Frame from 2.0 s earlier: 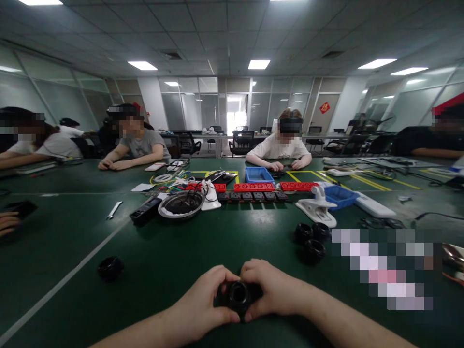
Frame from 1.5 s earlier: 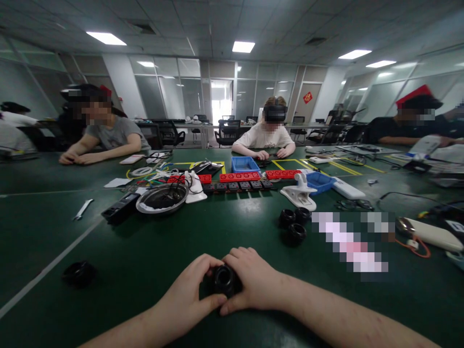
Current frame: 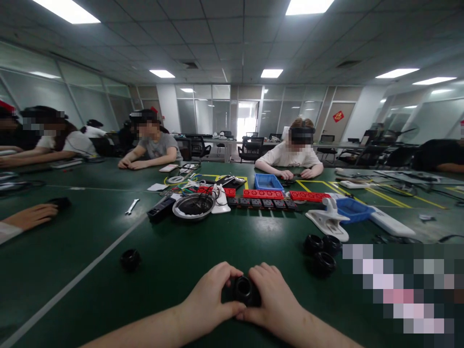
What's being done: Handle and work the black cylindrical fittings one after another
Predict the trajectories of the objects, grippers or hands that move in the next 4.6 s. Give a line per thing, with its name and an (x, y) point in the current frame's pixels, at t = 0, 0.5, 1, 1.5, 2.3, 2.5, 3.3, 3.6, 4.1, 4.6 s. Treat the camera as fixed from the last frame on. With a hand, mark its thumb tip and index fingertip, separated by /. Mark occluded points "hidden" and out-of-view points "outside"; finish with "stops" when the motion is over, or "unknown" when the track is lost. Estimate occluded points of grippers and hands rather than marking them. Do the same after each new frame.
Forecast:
black cylindrical threaded fitting: (244, 289) (245, 299) (244, 295) (243, 288) (243, 290) (245, 296) (243, 293) (244, 293) (243, 290) (240, 287)
left hand: (238, 308)/(241, 283) (244, 327)/(245, 291) (240, 320)/(246, 287) (241, 308)/(241, 282) (239, 308)/(243, 283) (238, 317)/(247, 285) (239, 311)/(244, 285) (240, 314)/(244, 285) (241, 309)/(243, 283) (239, 306)/(239, 283)
right hand: (238, 322)/(248, 290) (247, 335)/(251, 300) (258, 321)/(248, 299) (239, 315)/(243, 289) (241, 322)/(244, 289) (255, 322)/(247, 300) (248, 331)/(241, 290) (245, 327)/(249, 295) (246, 324)/(241, 289) (240, 308)/(250, 292)

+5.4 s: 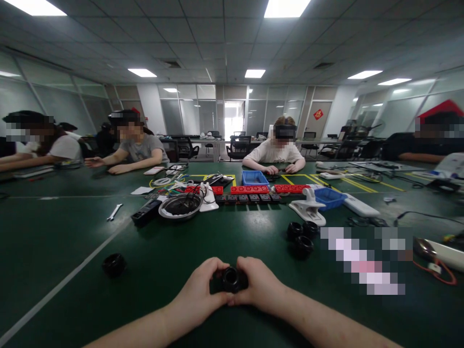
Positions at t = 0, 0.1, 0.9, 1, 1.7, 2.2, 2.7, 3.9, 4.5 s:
left hand: (229, 295)/(230, 275) (228, 290)/(230, 274) (229, 292)/(236, 270) (227, 288)/(233, 267) (227, 289)/(235, 268) (227, 284)/(230, 265) (228, 285)/(229, 268) (229, 291)/(235, 270) (226, 289)/(233, 268)
right hand: (228, 308)/(238, 281) (224, 301)/(239, 278) (237, 305)/(236, 283) (230, 304)/(239, 280) (233, 306)/(237, 283) (238, 299)/(233, 278) (227, 303)/(239, 275) (236, 304)/(238, 284) (239, 298)/(235, 278)

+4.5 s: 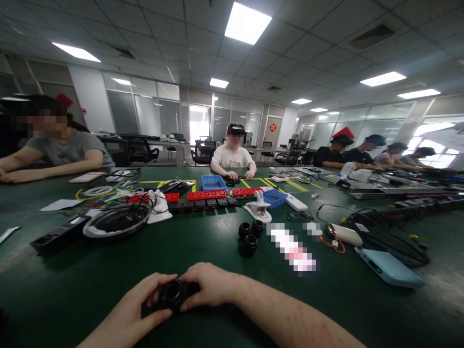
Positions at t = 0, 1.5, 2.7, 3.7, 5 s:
right hand: (182, 313)/(180, 292) (180, 317)/(182, 292) (179, 316)/(180, 294) (170, 324)/(173, 282) (172, 320)/(182, 291)

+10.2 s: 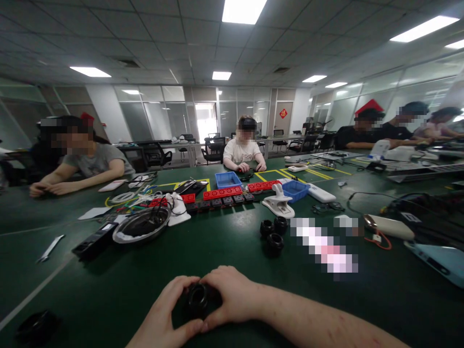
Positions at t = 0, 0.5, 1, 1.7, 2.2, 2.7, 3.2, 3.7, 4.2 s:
left hand: (198, 314)/(200, 282) (197, 308)/(200, 287) (197, 323)/(207, 291) (194, 321)/(205, 291) (198, 315)/(202, 290) (196, 315)/(200, 292) (195, 318)/(202, 292) (193, 323)/(208, 292) (195, 318)/(204, 291)
right hand: (200, 335)/(200, 294) (200, 324)/(208, 295) (211, 328)/(208, 304) (209, 331)/(208, 304) (198, 335)/(201, 296) (194, 342)/(207, 297) (201, 333)/(210, 299) (209, 330)/(209, 302) (208, 331)/(206, 299)

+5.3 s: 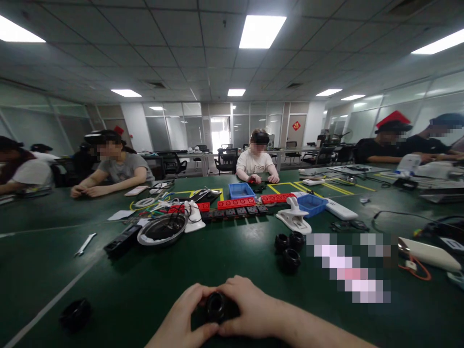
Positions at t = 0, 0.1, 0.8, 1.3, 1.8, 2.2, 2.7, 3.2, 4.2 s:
left hand: (211, 325)/(218, 300) (211, 329)/(220, 299) (213, 329)/(221, 301) (215, 324)/(217, 303) (209, 335)/(222, 303) (209, 324)/(216, 299) (212, 331)/(218, 305) stops
right hand: (217, 339)/(215, 303) (223, 335)/(219, 310) (228, 332)/(220, 311) outside/(222, 306) (222, 347)/(226, 314) outside/(213, 302) (218, 347)/(222, 311) outside/(220, 307) (220, 346)/(222, 315)

